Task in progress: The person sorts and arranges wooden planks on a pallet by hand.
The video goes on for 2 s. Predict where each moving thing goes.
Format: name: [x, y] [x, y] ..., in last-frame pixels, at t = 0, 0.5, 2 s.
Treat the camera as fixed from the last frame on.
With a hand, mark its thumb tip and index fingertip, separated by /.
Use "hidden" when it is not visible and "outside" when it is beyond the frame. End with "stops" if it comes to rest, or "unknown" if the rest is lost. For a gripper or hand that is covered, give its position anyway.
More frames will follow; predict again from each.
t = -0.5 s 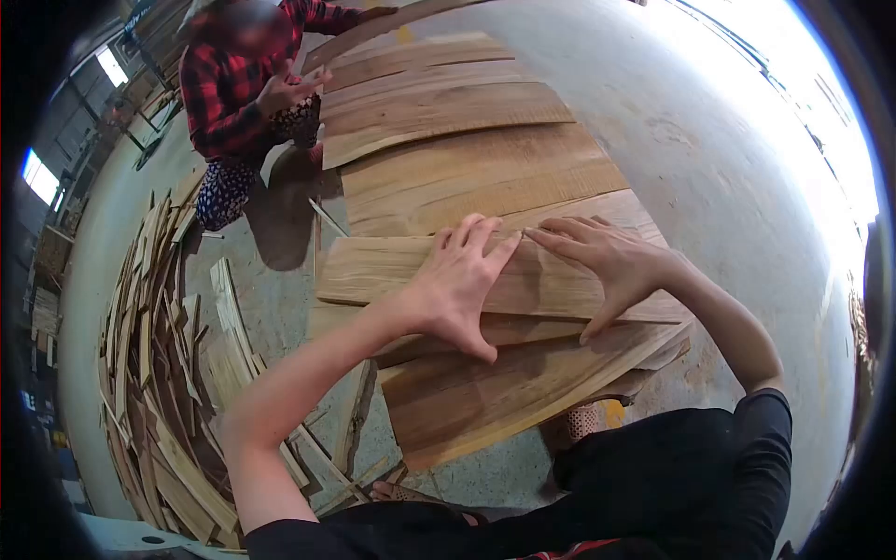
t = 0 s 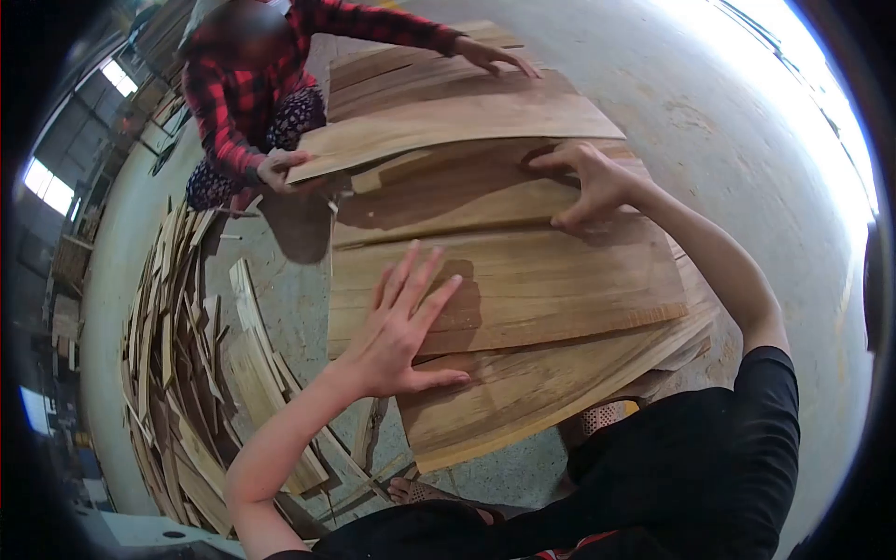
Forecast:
brown wooden veneer sheet: [476, 190] [477, 163] [456, 168]
left hand: [465, 375]/[460, 278] [428, 279]/[413, 229] [371, 191]/[363, 177]
right hand: [563, 223]/[532, 164] [528, 160]/[520, 140] [526, 173]/[524, 136]

